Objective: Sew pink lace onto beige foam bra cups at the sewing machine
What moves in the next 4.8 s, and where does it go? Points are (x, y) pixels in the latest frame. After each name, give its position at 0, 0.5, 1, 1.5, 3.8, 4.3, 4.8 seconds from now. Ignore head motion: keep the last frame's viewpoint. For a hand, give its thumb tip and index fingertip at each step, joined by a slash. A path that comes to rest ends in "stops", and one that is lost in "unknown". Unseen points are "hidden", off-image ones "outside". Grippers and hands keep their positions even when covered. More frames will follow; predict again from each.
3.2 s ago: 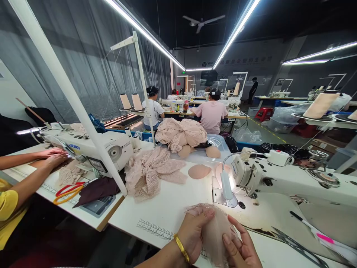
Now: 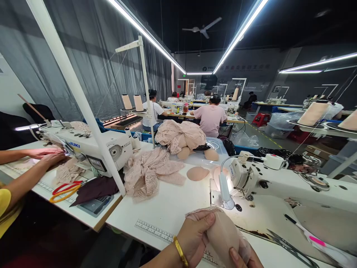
beige foam bra cup with pink lace: (222, 234) (224, 234) (225, 237) (228, 222) (228, 218) (228, 215) (205, 222)
left hand: (216, 214)/(221, 215) (219, 212)/(219, 216) outside (216, 224)/(216, 227) unknown

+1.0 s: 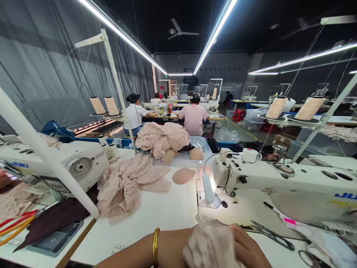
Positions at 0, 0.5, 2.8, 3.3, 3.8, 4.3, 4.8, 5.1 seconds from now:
beige foam bra cup with pink lace: (212, 246) (216, 225) (215, 220) (215, 218) (192, 233) (190, 244) stops
left hand: outside (204, 230)/(204, 233) unknown
right hand: (224, 250)/(220, 252) (225, 214)/(221, 214) (227, 211)/(222, 216) (226, 210)/(220, 212) (208, 250)/(212, 229) outside/(216, 263) (227, 257)/(228, 267) outside

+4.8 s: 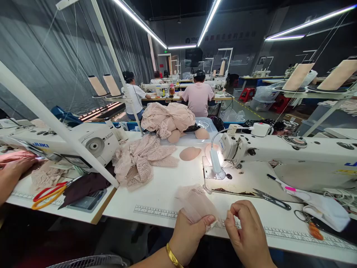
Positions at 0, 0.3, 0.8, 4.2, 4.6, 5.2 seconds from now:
beige foam bra cup with pink lace: (197, 205) (200, 205) (196, 203) (212, 206) (223, 201) (223, 189)
left hand: (216, 215)/(213, 210) (219, 216)/(215, 217) (210, 206)/(205, 201) (207, 189)/(208, 191) (220, 219)/(213, 220) (219, 193)/(215, 198)
right hand: (230, 212)/(231, 219) (227, 222)/(226, 230) (228, 216)/(230, 226) unknown

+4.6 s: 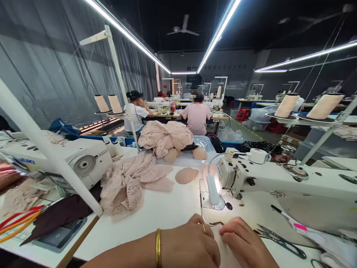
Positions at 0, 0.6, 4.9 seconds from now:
beige foam bra cup with pink lace: (223, 247) (224, 225) (217, 213)
left hand: outside (220, 231)/(215, 238) unknown

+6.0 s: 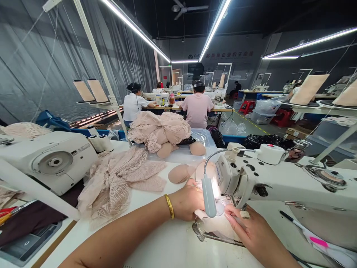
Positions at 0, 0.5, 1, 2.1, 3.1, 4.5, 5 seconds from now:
beige foam bra cup with pink lace: (215, 218) (215, 220) (215, 220) (207, 199) (204, 192) (196, 186) (193, 181)
black metal scissors: (305, 267) (305, 267) (305, 267) (305, 267) (305, 267) (305, 267) (278, 258)
left hand: (200, 212)/(203, 213) (199, 214)/(203, 215) (200, 212)/(202, 213) (208, 220)/(204, 217) (203, 172)/(200, 167) (211, 210)/(213, 217) (207, 206)/(204, 203)
right hand: (230, 213)/(227, 219) (232, 210)/(229, 214) (232, 212)/(233, 219) (223, 222)/(219, 222) (223, 214)/(219, 212) (224, 213)/(218, 210) (250, 228)/(247, 225)

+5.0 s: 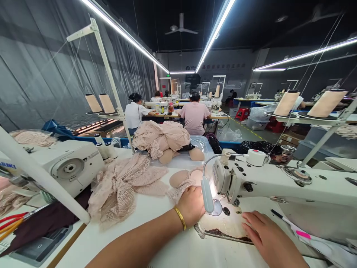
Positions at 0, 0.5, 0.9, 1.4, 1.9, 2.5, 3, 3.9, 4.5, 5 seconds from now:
beige foam bra cup with pink lace: (194, 185) (187, 204) (186, 204) (189, 200) stops
black metal scissors: (265, 241) (251, 235) (199, 224) (199, 223) (198, 223) (199, 223) (199, 223) (199, 224) (201, 227) (197, 225)
left hand: (208, 207)/(204, 204) (185, 210)/(181, 197) (177, 200)/(184, 197) (184, 212)/(185, 193) (184, 213)/(185, 194) (185, 212)/(184, 194) (185, 212)/(186, 194) stops
right hand: (246, 226)/(244, 223) (247, 240)/(245, 238) (193, 227)/(196, 226) (195, 226)/(197, 226) (194, 226)/(197, 227) (195, 225)/(197, 226) (193, 226)/(197, 226) (195, 226)/(197, 227) (195, 229)/(201, 236) (193, 229)/(203, 238)

